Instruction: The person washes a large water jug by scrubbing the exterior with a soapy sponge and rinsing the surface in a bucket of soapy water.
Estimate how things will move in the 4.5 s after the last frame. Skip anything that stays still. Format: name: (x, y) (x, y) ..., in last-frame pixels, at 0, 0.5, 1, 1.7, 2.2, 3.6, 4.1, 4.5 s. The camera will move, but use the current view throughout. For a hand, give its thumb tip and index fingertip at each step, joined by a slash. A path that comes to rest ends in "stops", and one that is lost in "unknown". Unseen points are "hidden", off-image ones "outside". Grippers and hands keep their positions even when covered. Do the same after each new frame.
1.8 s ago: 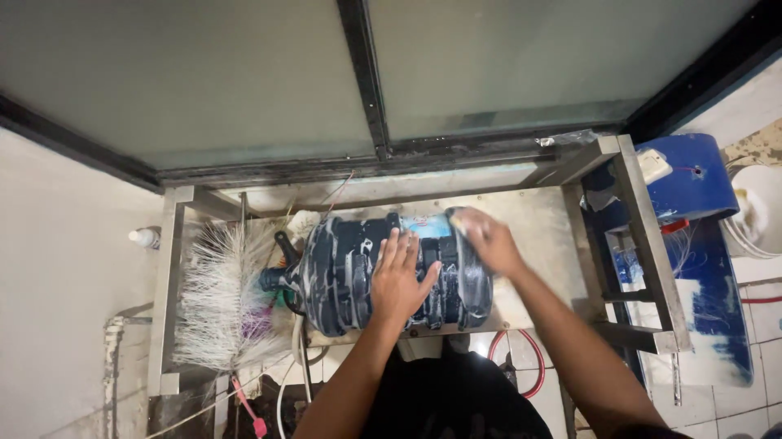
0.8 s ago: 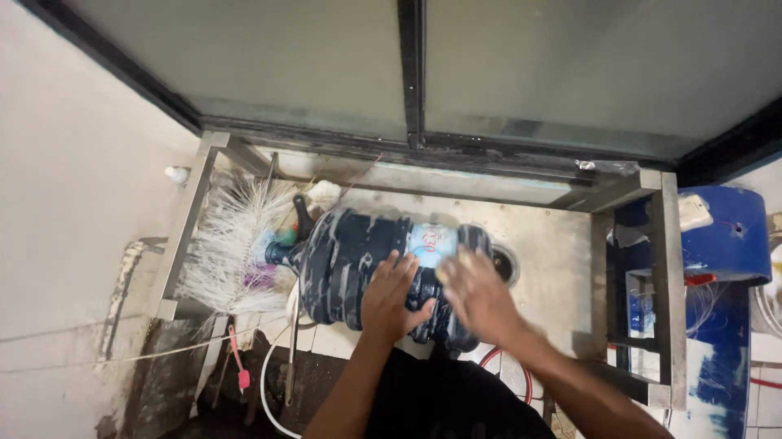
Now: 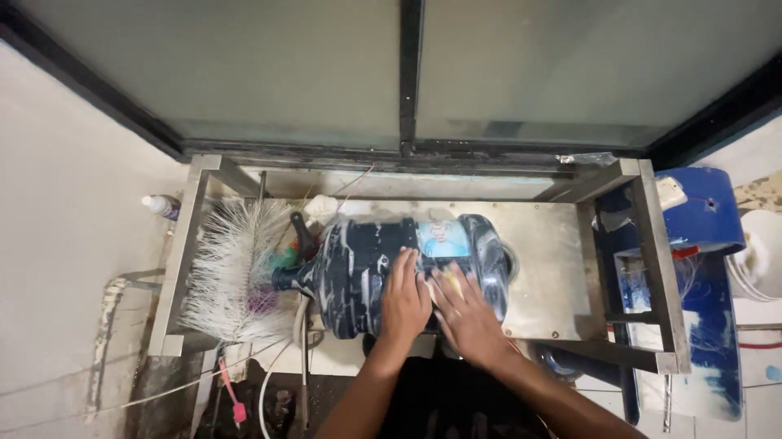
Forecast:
yellow sponge: (451, 284) (432, 236) (446, 240) (431, 230) (421, 275) (416, 226) (426, 284) (402, 235)
left hand: (419, 277)/(413, 252) (407, 273)/(411, 251) (406, 277)/(412, 255) (403, 278)/(406, 256) (398, 284)/(391, 254) (387, 276)/(368, 251) stops
right hand: (438, 312)/(433, 279) (423, 251)/(430, 239) (441, 251)/(442, 226) (420, 237)/(431, 222) (420, 303)/(403, 280) (409, 234)/(410, 220) (430, 297)/(423, 262) (403, 249)/(408, 227)

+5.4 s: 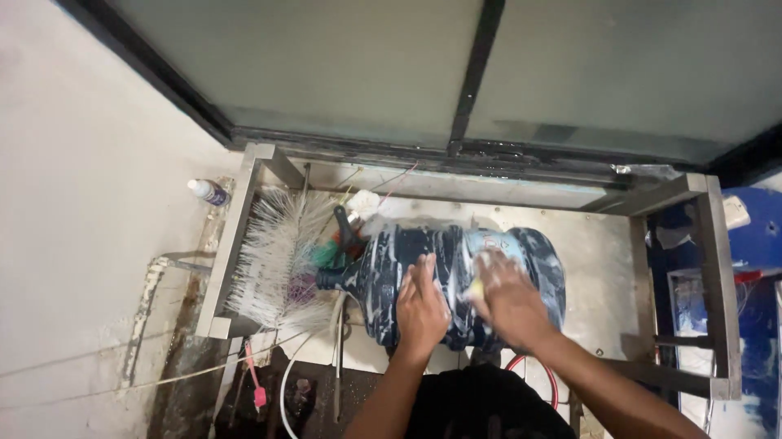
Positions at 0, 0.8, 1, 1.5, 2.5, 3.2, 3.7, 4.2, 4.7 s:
yellow sponge: (480, 288) (448, 238) (440, 241) (456, 251) (549, 267) (537, 270) (510, 235) hidden hidden
left hand: (433, 284)/(422, 256) (433, 289)/(420, 262) (429, 285)/(417, 259) (430, 279)/(423, 253) (464, 288)/(455, 261) (469, 295)/(457, 267) (471, 308)/(457, 277) (471, 325)/(454, 298) (473, 325)/(458, 297)
right hand: (469, 289)/(481, 250) (441, 253)/(438, 236) (432, 253)/(440, 244) (446, 272)/(453, 242) (534, 281)/(536, 251) (526, 289)/(522, 257) (498, 241)/(500, 229) (497, 227)/(496, 234) (507, 239)/(511, 241)

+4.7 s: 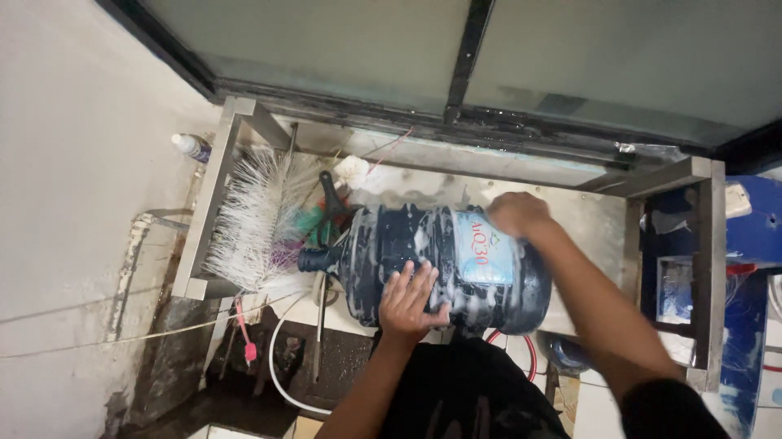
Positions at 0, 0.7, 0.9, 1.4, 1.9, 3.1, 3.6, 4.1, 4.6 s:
large blue water jug: (437, 268) (435, 267) (433, 266) (427, 263) (416, 255) (424, 255) (423, 254) (426, 253) (435, 258)
yellow sponge: hidden hidden hidden hidden hidden (370, 221) (356, 262) (357, 213) (351, 224)
left hand: (446, 299)/(433, 270) (431, 279)/(430, 256) (419, 264)/(408, 235) (367, 241)/(351, 218) (356, 234)/(348, 210) (351, 230)/(350, 206) (345, 233)/(340, 208) (343, 233)/(340, 211) (347, 233)/(345, 214)
right hand: (490, 212)/(495, 215) (451, 225)/(458, 206) (436, 253)/(445, 221) (410, 210)/(421, 201) (395, 250)/(401, 219) (362, 238)/(362, 210) (351, 274)/(349, 241) (355, 229)/(354, 199) (345, 241)/(349, 209)

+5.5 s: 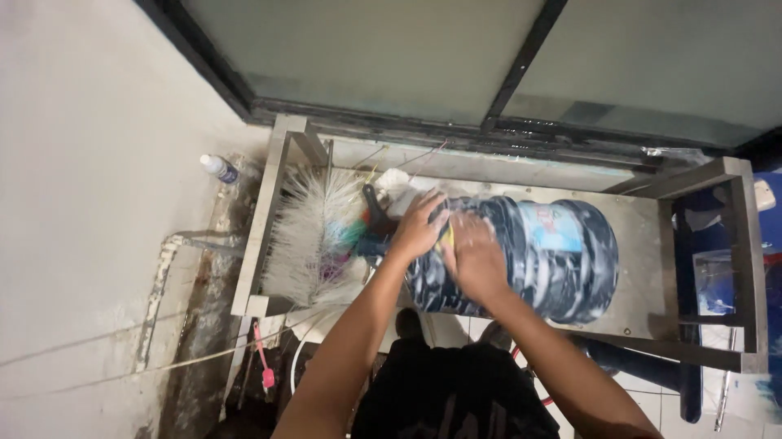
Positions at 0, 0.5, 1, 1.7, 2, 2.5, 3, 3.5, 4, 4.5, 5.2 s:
large blue water jug: (501, 257) (512, 249) (513, 229) (513, 230) (516, 229) (514, 230) (520, 227) (514, 232) (513, 242) (513, 247) (514, 248)
yellow sponge: (455, 237) (452, 281) (430, 268) (439, 261) (445, 219) (436, 264) (443, 259) (459, 256) (452, 195) stops
left hand: (443, 210)/(443, 196) (452, 198)/(454, 188) (452, 193)/(464, 178) (448, 189)/(460, 170) (444, 189)/(460, 170) (447, 188)/(459, 172) (448, 191)/(461, 174) (444, 203)/(450, 180) (453, 250)/(427, 212) (449, 269)/(410, 232) (449, 264)/(409, 231)
right hand: (443, 246)/(455, 214) (443, 292)/(452, 257) (425, 269)/(434, 239) (429, 261)/(442, 229) (433, 228)/(449, 199) (430, 274)/(424, 247) (437, 273)/(434, 247) (450, 258)/(461, 220) (440, 195)/(455, 194) (436, 199)/(442, 195) (417, 210)/(425, 200)

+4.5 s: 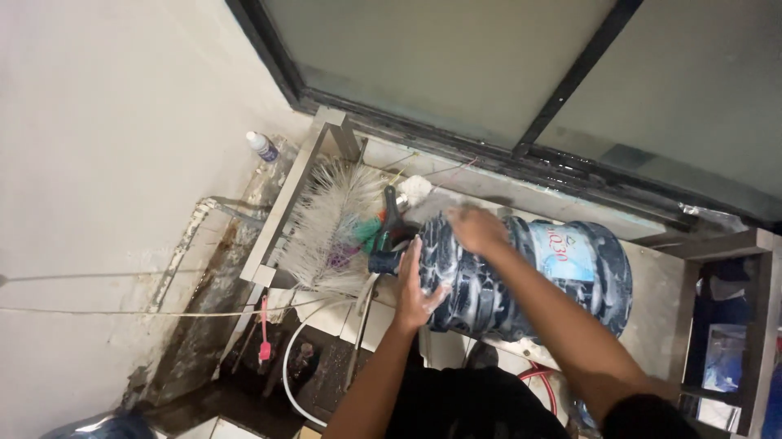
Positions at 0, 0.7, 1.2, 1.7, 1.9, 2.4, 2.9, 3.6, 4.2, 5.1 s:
large blue water jug: (513, 276) (514, 277) (509, 274) (507, 270) (505, 271) (505, 260) (537, 265) (544, 287) (604, 310) (615, 298)
yellow sponge: (457, 218) (462, 217) (465, 217) (487, 263) (485, 266) (577, 254) (550, 325) (615, 306) (595, 224) (543, 258)
left hand: (447, 285)/(416, 241) (448, 280)/(416, 240) (444, 276)/(416, 237) (412, 279)/(408, 282) (402, 271)/(415, 272) (453, 248)/(440, 230) (540, 285)/(527, 267) (532, 296)/(522, 272) (603, 287)/(597, 257) (625, 394)/(642, 375)
right hand: (449, 215)/(456, 213) (429, 222)/(438, 215) (454, 216)/(467, 214) (472, 263)/(488, 234) (470, 265)/(485, 235) (569, 258)/(573, 228) (533, 313)/(569, 285) (591, 299)/(593, 253) (576, 232)/(562, 207) (545, 264)/(532, 240)

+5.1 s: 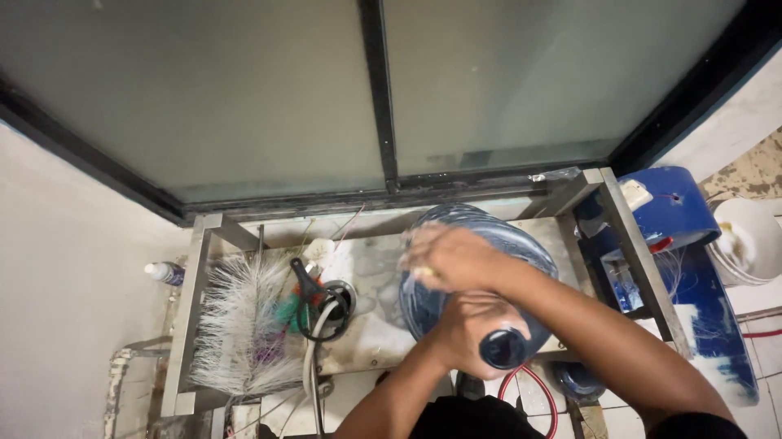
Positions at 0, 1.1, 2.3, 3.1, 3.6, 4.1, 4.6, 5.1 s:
large blue water jug: (477, 278) (449, 271) (416, 292) (403, 295) (402, 283) (410, 283) (411, 275) (414, 276)
yellow sponge: (423, 267) (486, 295) (487, 289) (489, 272) (469, 290) (482, 237) (495, 251) (477, 276)
left hand: (517, 357)/(517, 335) (482, 316)/(468, 305) (310, 332)/(297, 310) (298, 298)/(315, 297) (442, 276)/(419, 248) (448, 282)/(425, 254) (445, 293)/(431, 260) (461, 283)/(434, 255)
right hand: (425, 272)/(409, 255) (481, 302)/(482, 269) (479, 293)/(487, 268) (476, 272)/(490, 245) (466, 299)/(468, 273) (477, 236)/(478, 226) (488, 257)/(486, 240) (471, 283)/(468, 259)

